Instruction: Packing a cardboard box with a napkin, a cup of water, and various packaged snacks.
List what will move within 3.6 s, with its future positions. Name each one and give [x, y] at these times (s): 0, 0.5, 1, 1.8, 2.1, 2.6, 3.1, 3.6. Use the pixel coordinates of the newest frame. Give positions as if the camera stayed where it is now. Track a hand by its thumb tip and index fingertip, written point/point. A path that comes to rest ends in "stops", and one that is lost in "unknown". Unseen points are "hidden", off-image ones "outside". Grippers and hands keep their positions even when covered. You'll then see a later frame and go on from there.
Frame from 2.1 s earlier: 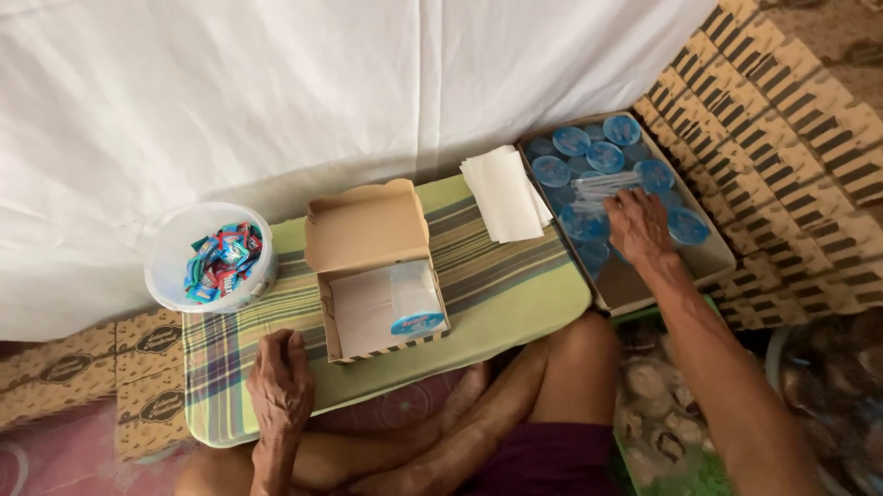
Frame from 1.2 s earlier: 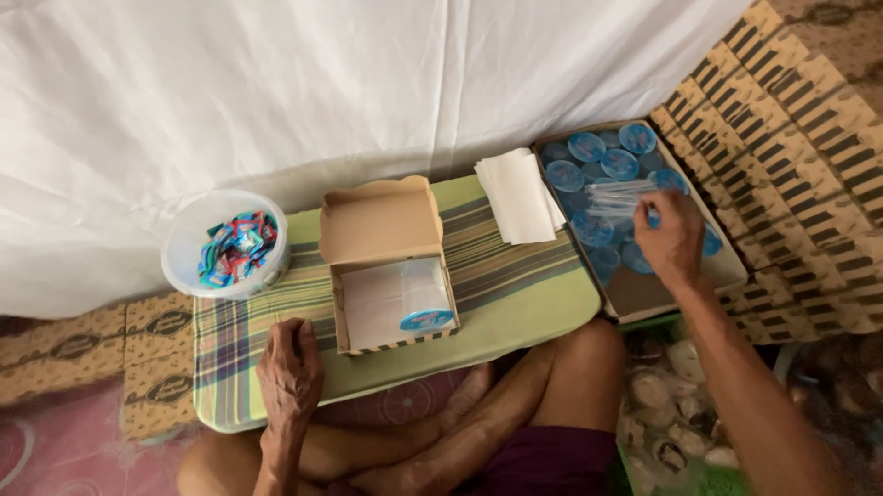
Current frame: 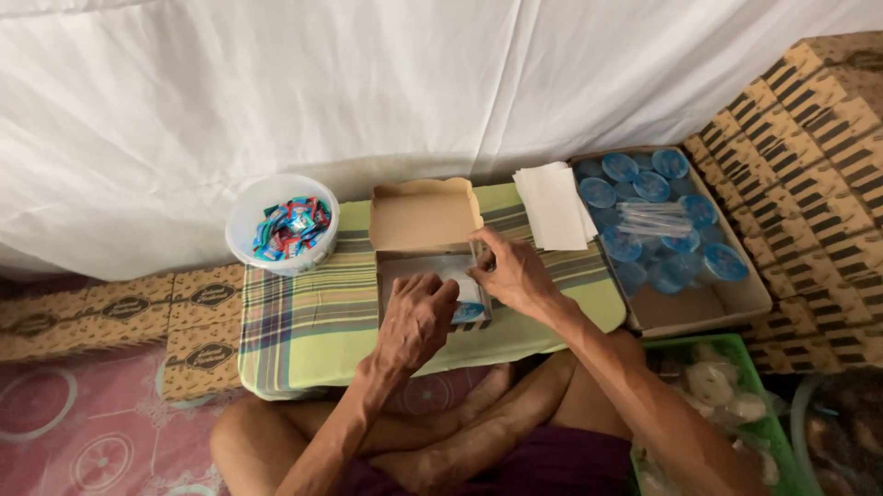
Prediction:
left hand: [457, 301]/[449, 307] [447, 299]/[439, 310] [448, 303]/[436, 310] [448, 304]/[438, 308] [449, 306]/[440, 312] [447, 301]/[438, 308] [444, 305]/[438, 301] [353, 288]/[352, 285]
right hand: [474, 275]/[469, 242] [472, 275]/[471, 253] [474, 278]/[470, 256] [491, 275]/[497, 256] [503, 290]/[501, 285] [515, 298]/[496, 284] [498, 305]/[493, 287] [501, 303]/[498, 283]

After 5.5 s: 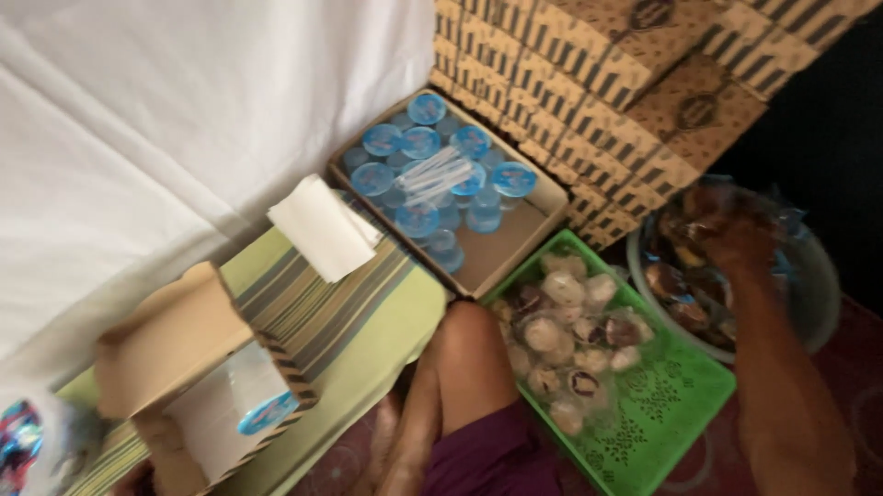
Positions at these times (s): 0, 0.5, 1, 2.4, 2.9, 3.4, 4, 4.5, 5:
round brown pastry in clear printed wrapper: [712, 209] [761, 245] [491, 352] outside outside [105, 488] [165, 450] [171, 441] [167, 464]
right hand: [698, 230]/[735, 201] [735, 242]/[757, 242] [527, 329]/[513, 319] outside outside [170, 415]/[133, 389] [215, 391]/[192, 366] [221, 382]/[194, 359] [208, 393]/[181, 390]

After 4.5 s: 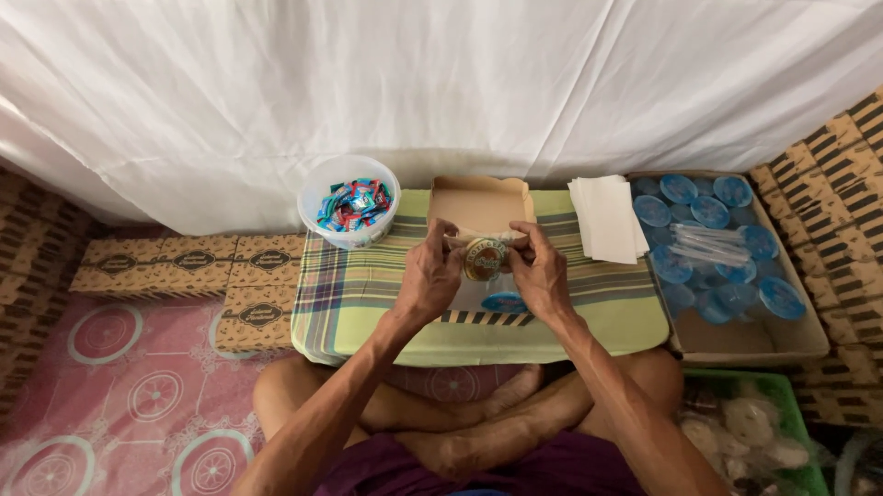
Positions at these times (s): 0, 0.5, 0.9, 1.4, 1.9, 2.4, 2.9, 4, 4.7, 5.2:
round brown pastry in clear printed wrapper: [483, 258] [463, 268] [463, 268] [464, 270] [458, 263] [460, 268] [460, 279] stops
left hand: [461, 251]/[456, 235] [441, 245]/[428, 259] [438, 247]/[429, 255] [432, 251]/[430, 253] [500, 310]/[479, 270] [495, 301]/[473, 269] [465, 303]/[464, 269] [425, 279]/[419, 260] [439, 272]/[438, 252] [441, 273]/[436, 254]
right hand: [511, 251]/[511, 224] [500, 250]/[490, 235] [492, 253]/[491, 245] [493, 249]/[494, 242] [500, 285]/[497, 277] [497, 313]/[493, 285] [496, 315]/[497, 285] [521, 313]/[537, 281] [610, 356]/[627, 333] [753, 432]/[781, 412]

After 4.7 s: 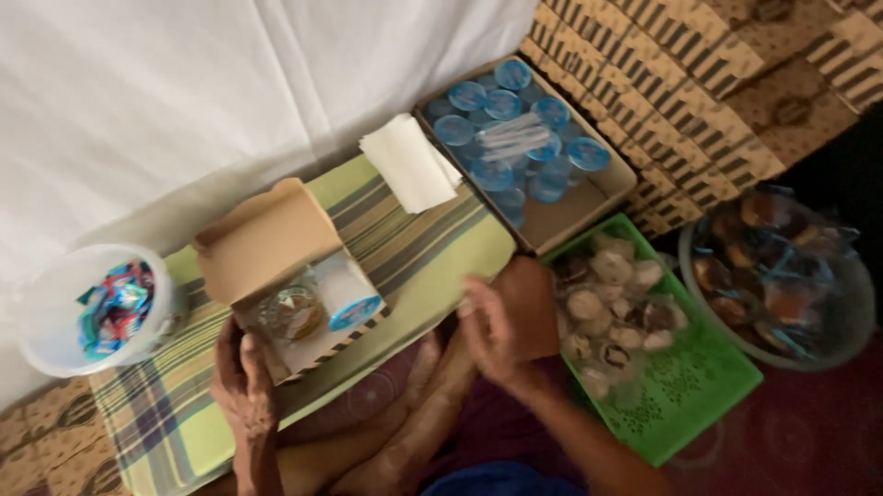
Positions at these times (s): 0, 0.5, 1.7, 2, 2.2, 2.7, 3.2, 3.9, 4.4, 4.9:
white bun with dark patch in clear wrapper: hidden hidden [392, 491] [391, 493] [393, 484] outside [379, 491] [364, 489] [355, 461] [329, 428]
left hand: [248, 343]/[240, 317] [251, 343]/[241, 319] outside/[358, 451] outside/[347, 494] outside/[346, 449] outside/[351, 484] outside/[363, 464] outside/[350, 462] outside/[324, 428] [339, 479]/[293, 421]
right hand: [465, 314]/[467, 285] [613, 285]/[624, 258] [425, 491]/[430, 456] [462, 433]/[431, 384] [424, 487]/[403, 396] outside/[389, 406] outside/[381, 406] outside/[370, 419] [376, 463]/[358, 398] [354, 436]/[336, 380]

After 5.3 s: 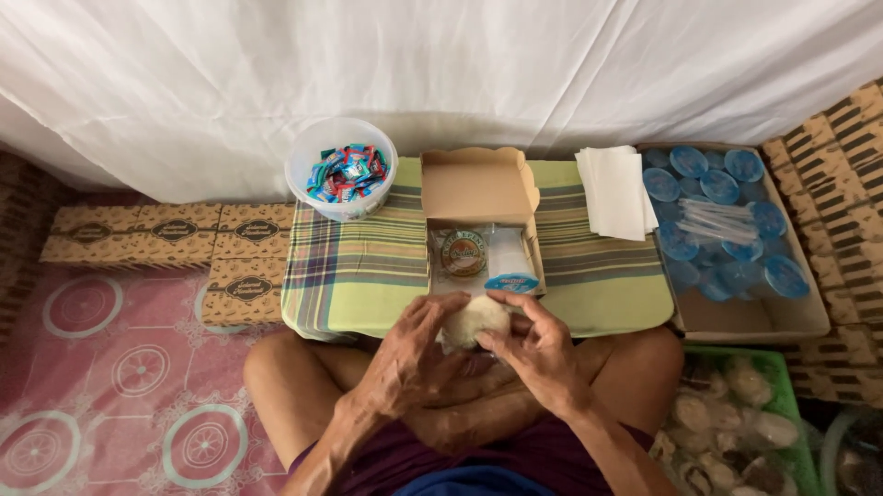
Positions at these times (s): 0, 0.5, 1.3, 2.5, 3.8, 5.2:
white bun with dark patch in clear wrapper: [476, 322] [451, 295] [445, 295] [460, 279] [456, 280] [463, 285]
left hand: [462, 358]/[468, 300] [442, 321]/[445, 272] [445, 323]/[441, 272] [454, 286]/[457, 260] [454, 298]/[448, 274] [452, 267]/[445, 232]
right hand: [481, 344]/[489, 295] [487, 234]/[474, 212] [477, 230]/[471, 224] [479, 229]/[480, 233] [473, 233]/[466, 226] [470, 241]/[469, 226]

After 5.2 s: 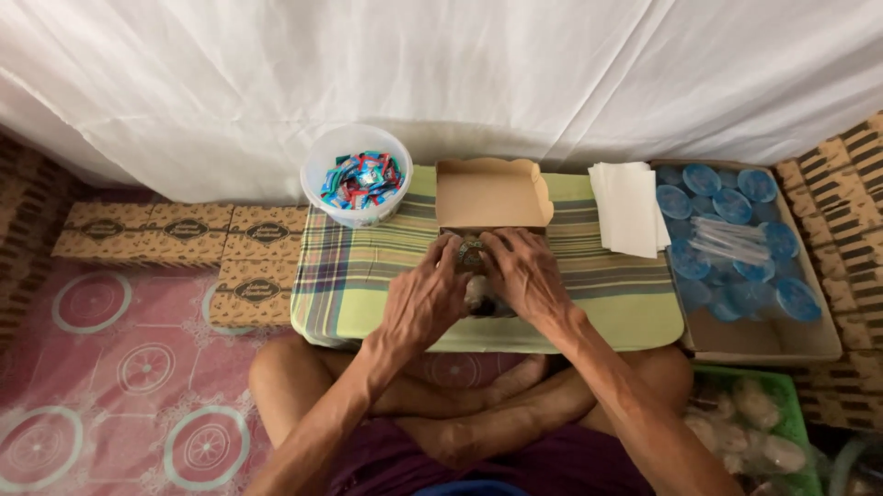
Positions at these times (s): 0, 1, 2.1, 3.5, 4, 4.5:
small blue-green wrapped candy: hidden hidden hidden [490, 280] [504, 304] [485, 276]
left hand: [463, 277]/[457, 242] [448, 272]/[451, 240] [372, 170]/[369, 160] [464, 289]/[461, 283] [511, 338]/[505, 335] [436, 276]/[435, 284]
right hand: [481, 251]/[481, 236] [487, 249]/[482, 236] [573, 255]/[575, 253] [539, 297]/[530, 271] [514, 316]/[510, 313] [498, 279]/[489, 261]

